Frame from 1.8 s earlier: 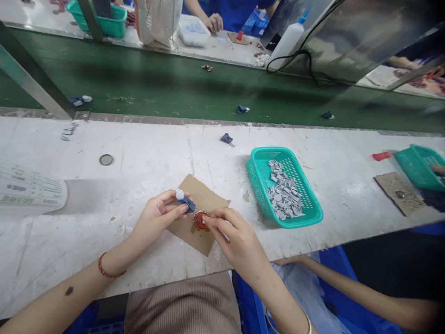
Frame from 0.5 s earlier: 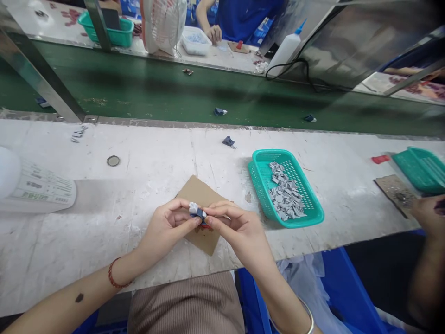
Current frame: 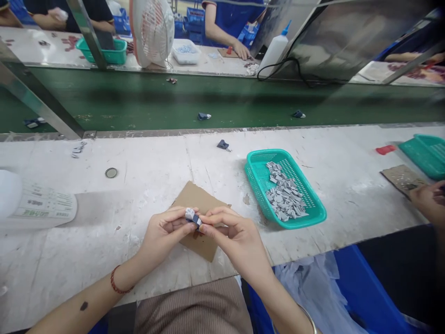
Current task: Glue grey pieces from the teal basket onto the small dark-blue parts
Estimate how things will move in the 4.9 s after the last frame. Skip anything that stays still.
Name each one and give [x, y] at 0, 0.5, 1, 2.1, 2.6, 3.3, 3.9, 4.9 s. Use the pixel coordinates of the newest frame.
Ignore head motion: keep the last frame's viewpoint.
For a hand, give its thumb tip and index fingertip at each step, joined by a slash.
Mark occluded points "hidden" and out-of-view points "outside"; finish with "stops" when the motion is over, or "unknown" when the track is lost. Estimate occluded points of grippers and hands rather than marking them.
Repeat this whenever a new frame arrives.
small dark-blue part: [193, 217] [190, 208] [151, 117] outside stops
small dark-blue part: [204, 116] [204, 116] [204, 116] [191, 118] [192, 191] [177, 208] [184, 219] [178, 222]
small grey piece: [199, 223] [192, 216] hidden hidden hidden hidden hidden hidden
small grey piece: hidden hidden hidden hidden [239, 224] [206, 227] [206, 224] [194, 223]
left hand: [196, 223]/[199, 216] [199, 216]/[197, 204] [153, 124]/[144, 118] [179, 116]/[185, 120] [186, 192]/[187, 189] [185, 212]/[184, 206] [190, 221]/[189, 215] [191, 225]/[189, 220]
right hand: [201, 225]/[198, 223] [203, 220]/[194, 220] [288, 192]/[277, 191] [253, 227]/[247, 224] [244, 231]/[238, 228] [209, 228]/[203, 230] [210, 227]/[205, 233] [195, 223]/[193, 219]

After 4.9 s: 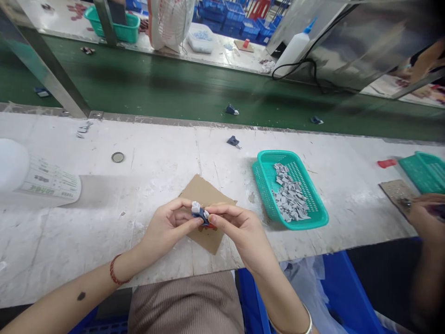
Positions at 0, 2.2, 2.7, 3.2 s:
small dark-blue part: [232, 110] [217, 130] stops
white glue bottle with blue nozzle: [36, 175] [36, 175] [16, 171] [90, 213]
left hand: [203, 218]/[200, 212] [221, 131]/[221, 126] [59, 174]/outside [111, 209]/[114, 194]

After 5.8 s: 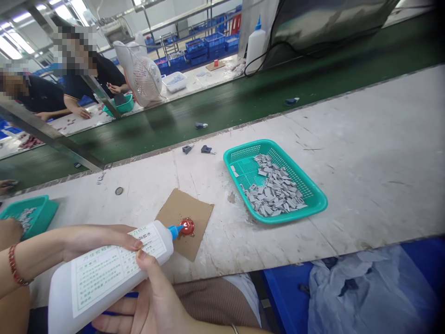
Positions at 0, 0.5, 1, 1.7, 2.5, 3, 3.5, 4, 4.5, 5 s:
small dark-blue part: [201, 125] [201, 125] [201, 125] [201, 125] [151, 136] [153, 194] [153, 210] [146, 215] [148, 216] [139, 194]
white glue bottle with blue nozzle: [111, 274] [68, 236] [42, 214] [47, 179] [62, 182] stops
small grey piece: hidden hidden hidden hidden [218, 189] [181, 219] [172, 211] [148, 213] [155, 219] hidden
right hand: [141, 251]/[115, 259] [245, 197]/[236, 192] [239, 173]/[238, 170] [236, 166]/[234, 171] [215, 187]/[219, 188] [181, 219]/[179, 222] [170, 210]/[174, 210] [150, 215]/[148, 212] [151, 217]/[154, 215] [232, 178]/[225, 176]

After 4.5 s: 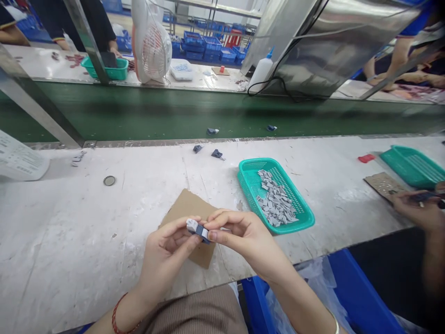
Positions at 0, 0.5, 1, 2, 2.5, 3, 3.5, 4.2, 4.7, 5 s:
small dark-blue part: [199, 230] [166, 196] [142, 128] [114, 131] stops
small dark-blue part: [213, 131] [213, 131] [213, 131] [193, 146] [162, 214] [176, 244] [178, 249] [189, 239] [192, 238] [197, 238]
small grey piece: hidden hidden hidden hidden [260, 205] [226, 220] [202, 231] [202, 239] [201, 240] [204, 243]
left hand: [198, 234]/[199, 218] [173, 196]/[167, 184] [145, 133]/[144, 129] [186, 146]/[193, 148] [165, 212]/[166, 204] [178, 245]/[181, 235] [182, 252]/[184, 242] [197, 240]/[197, 232] [199, 242]/[199, 232] [201, 243]/[201, 224]
right hand: [205, 233]/[206, 230] [266, 193]/[255, 189] [265, 196]/[260, 200] [268, 204]/[258, 202] [261, 210]/[257, 208] [233, 224]/[225, 221] [209, 233]/[200, 234] [205, 240]/[197, 235] [206, 241]/[197, 239] [204, 247]/[206, 240]

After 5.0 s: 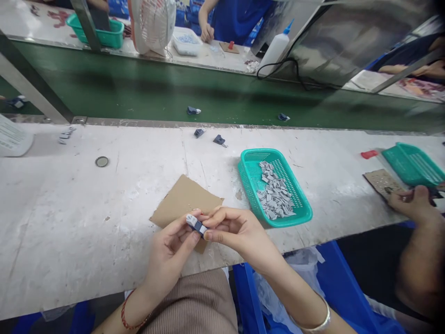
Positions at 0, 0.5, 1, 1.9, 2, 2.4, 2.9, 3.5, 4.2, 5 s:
small dark-blue part: [197, 225] [179, 206] [132, 106] [110, 100] stops
small dark-blue part: [193, 110] [193, 110] [193, 110] [168, 121] [170, 145] [175, 179] [190, 211] [191, 214] [189, 208] [133, 112]
small grey piece: hidden hidden hidden [207, 213] [204, 217] [211, 209] [204, 208] [198, 216] [193, 216] hidden
left hand: [199, 230]/[200, 211] [177, 206]/[170, 191] [137, 114]/[131, 110] [159, 119]/[164, 120] [165, 139]/[171, 144] [180, 180]/[179, 178] [195, 213]/[194, 206] [194, 216]/[195, 203] [194, 212]/[192, 192] [138, 119]/[134, 110]
right hand: [202, 235]/[205, 227] [265, 191]/[256, 187] [266, 192]/[259, 196] [213, 219]/[205, 219] [209, 220]/[202, 221] [214, 208]/[208, 209] [207, 207]/[202, 206] [203, 215]/[190, 213] [212, 218]/[202, 217] [268, 187]/[259, 185]

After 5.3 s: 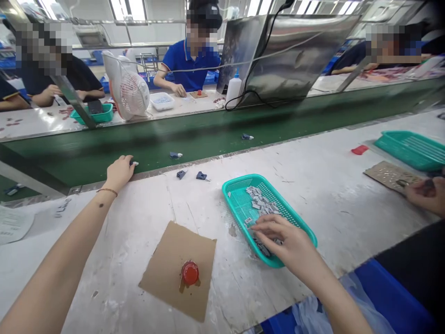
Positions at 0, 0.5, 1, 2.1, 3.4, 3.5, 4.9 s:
small dark-blue part: [132, 162] [114, 168] stops
small dark-blue part: [176, 155] [171, 156] [137, 200] [132, 295] [160, 286] [159, 282] [129, 167]
small grey piece: hidden hidden [250, 233] [184, 271] [174, 286] [172, 284] hidden
left hand: [135, 164]/[135, 160] [168, 160]/[169, 156] [149, 191]/[154, 188] [151, 291]/[153, 276] [174, 288]/[175, 256] [177, 287]/[175, 255] [161, 157]/[162, 149]
right hand: [255, 228]/[250, 231] [256, 238]/[250, 237] [252, 238]/[249, 235] [189, 273]/[182, 276] [173, 288]/[173, 283] [173, 285]/[170, 283] [265, 244]/[263, 247]

